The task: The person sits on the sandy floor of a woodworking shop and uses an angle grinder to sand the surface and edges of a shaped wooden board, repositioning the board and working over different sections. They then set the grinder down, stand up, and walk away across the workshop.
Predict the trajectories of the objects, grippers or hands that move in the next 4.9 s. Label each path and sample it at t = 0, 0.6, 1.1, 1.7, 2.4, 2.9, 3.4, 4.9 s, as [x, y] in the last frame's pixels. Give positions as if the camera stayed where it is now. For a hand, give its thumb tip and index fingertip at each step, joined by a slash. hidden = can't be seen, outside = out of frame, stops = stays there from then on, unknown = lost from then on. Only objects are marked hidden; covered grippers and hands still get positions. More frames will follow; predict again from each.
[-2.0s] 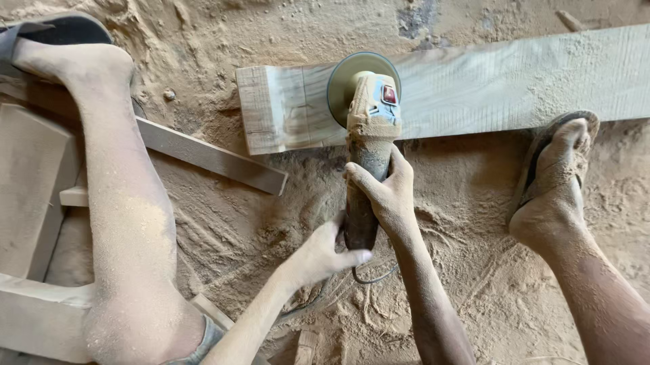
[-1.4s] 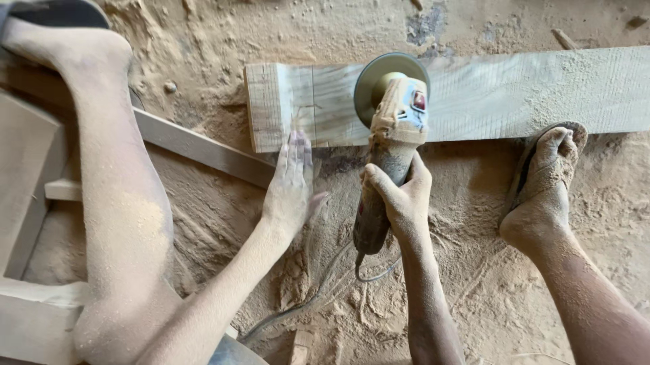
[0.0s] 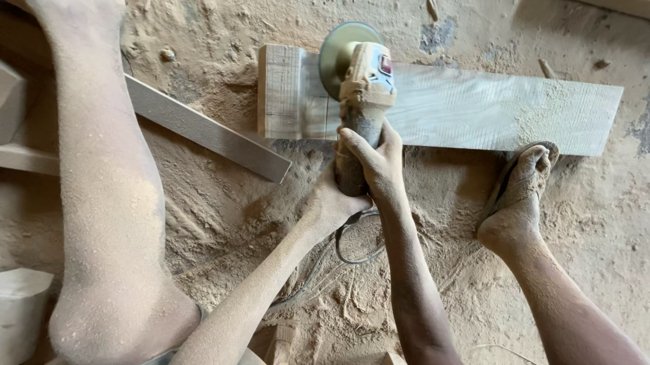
dusty angle grinder with sanding disc: [363, 109] [354, 121] [356, 133] [367, 140] [348, 149] [368, 152] [353, 160] [349, 172]
left hand: [374, 201]/[349, 163] [370, 206]/[355, 178] [374, 215]/[350, 179] [374, 224]/[373, 201] [369, 227]/[348, 194] [381, 234]/[365, 205] [373, 238]/[363, 212] [374, 246]/[355, 214]
right hand: [345, 133]/[351, 120] [337, 139]/[348, 125] [341, 152]/[347, 137] [344, 153]/[362, 143] [331, 166]/[338, 153] [346, 171]/[358, 158] [333, 179]/[346, 165] [331, 196]/[340, 176]

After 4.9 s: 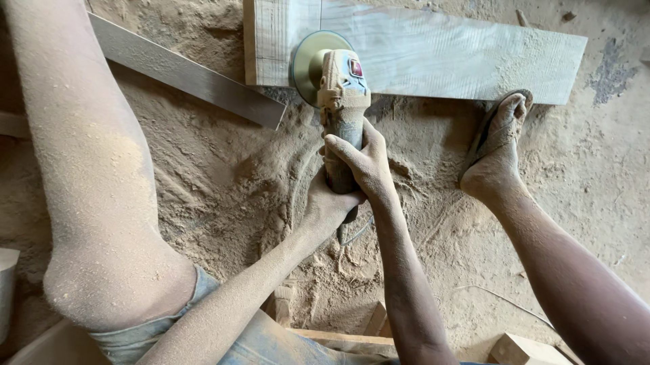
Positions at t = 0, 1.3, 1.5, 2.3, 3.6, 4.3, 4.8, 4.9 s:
dusty angle grinder with sanding disc: [342, 118] [351, 133] [367, 134] [360, 131] [342, 85] [474, 115] [364, 94] [353, 86]
left hand: [369, 192]/[347, 164] [375, 211]/[361, 190] [380, 213]/[371, 192] [377, 212]/[367, 190] [335, 136]/[343, 120] [456, 149]/[466, 140] [394, 151]/[377, 129] [387, 148]/[368, 127]
right hand: [328, 139]/[335, 122] [334, 155]/[347, 137] [348, 149]/[361, 138] [340, 148]/[357, 131] [337, 108]/[348, 89] [465, 123]/[458, 119] [362, 110]/[367, 96] [352, 101]/[357, 84]

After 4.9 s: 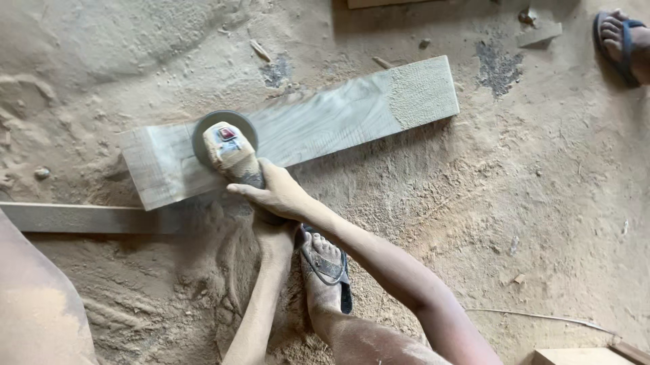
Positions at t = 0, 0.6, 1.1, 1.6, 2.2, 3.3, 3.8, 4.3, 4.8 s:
dusty angle grinder with sanding disc: [243, 170] [351, 127] [435, 99] [330, 131] [249, 194] [404, 163] [298, 187] [265, 219] [333, 194]
left hand: [300, 207]/[279, 194] [363, 158]/[361, 144] [453, 154]/[423, 141] [361, 175]/[349, 165] [306, 222]/[285, 212] [434, 214]/[402, 199] [339, 244]/[307, 226] [320, 255]/[283, 239] [372, 233]/[350, 217]
right hand: [235, 187]/[247, 167] [340, 136]/[343, 134] [423, 98]/[420, 103] [318, 139]/[321, 142] [237, 210]/[249, 193] [392, 171]/[392, 172] [287, 223]/[295, 197] [257, 246]/[264, 215] [326, 219]/[331, 202]

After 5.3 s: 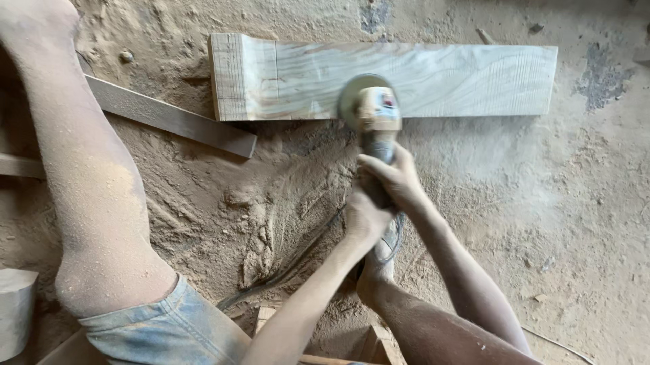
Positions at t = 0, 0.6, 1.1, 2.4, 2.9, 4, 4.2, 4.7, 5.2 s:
dusty angle grinder with sanding disc: [377, 139] [338, 170] [310, 153] [470, 114] [340, 107] [344, 145] [345, 148] [456, 159] [394, 158]
left hand: [393, 184]/[383, 170] [374, 229]/[339, 205] [333, 192]/[325, 175] [465, 173]/[442, 154] outside [329, 144]/[311, 134] [371, 199]/[358, 183] [468, 200]/[459, 186] [419, 203]/[407, 185]
right hand: [364, 159]/[370, 150] [322, 193]/[329, 177] [301, 176]/[309, 152] [466, 109]/[452, 119] [322, 105]/[325, 111] [334, 152]/[339, 145] [347, 161]/[352, 156] [449, 163]/[441, 165] [390, 168]/[386, 168]

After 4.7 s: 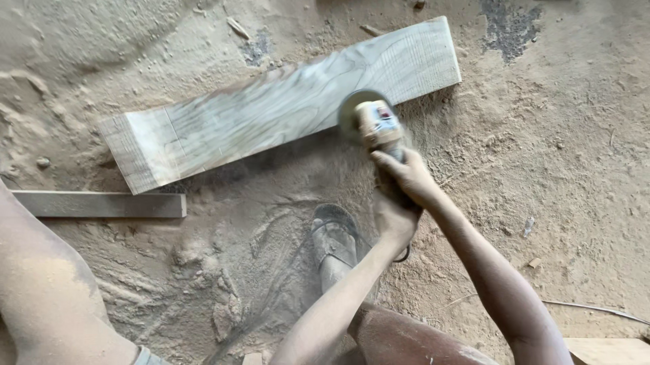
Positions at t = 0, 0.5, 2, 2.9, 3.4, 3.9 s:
dusty angle grinder with sanding disc: [387, 149] [323, 168] [327, 183] [359, 119] [257, 132] [406, 67]
left hand: [410, 186]/[402, 174] [363, 204]/[350, 189] [348, 208]/[355, 196] [394, 168]/[376, 158] [288, 157]/[296, 149] [436, 110]/[422, 109]
right hand: [378, 156]/[377, 158] [316, 181]/[319, 180] [323, 190]/[326, 184] [350, 127]/[355, 125] [263, 151]/[280, 127] [398, 86]/[416, 67]

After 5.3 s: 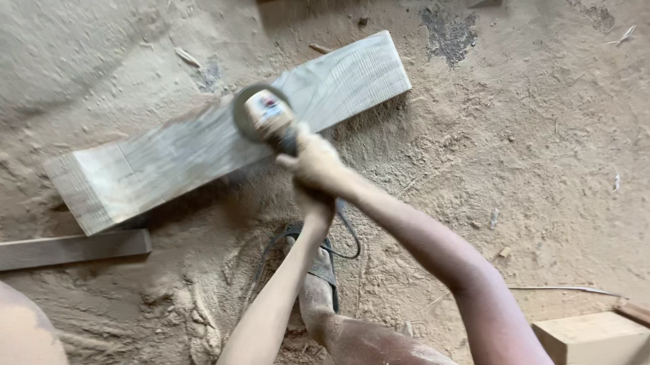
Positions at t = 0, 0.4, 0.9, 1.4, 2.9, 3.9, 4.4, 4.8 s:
dusty angle grinder with sanding disc: [281, 134] [372, 80] [379, 93] [289, 161] [376, 126] [357, 158] [428, 122] [383, 131]
left hand: [318, 169]/[319, 166] [406, 120]/[393, 114] [404, 144]/[392, 140] [310, 191]/[315, 182] [402, 180]/[368, 162] [389, 190]/[375, 178] [457, 174]/[420, 156] [420, 179]/[396, 164]
right hand: [282, 158]/[298, 135] [364, 99]/[378, 83] [371, 115]/[382, 100] [290, 192]/[304, 156] [365, 138]/[368, 146] [348, 176]/[354, 173] [417, 135]/[418, 144] [372, 148]/[377, 154]

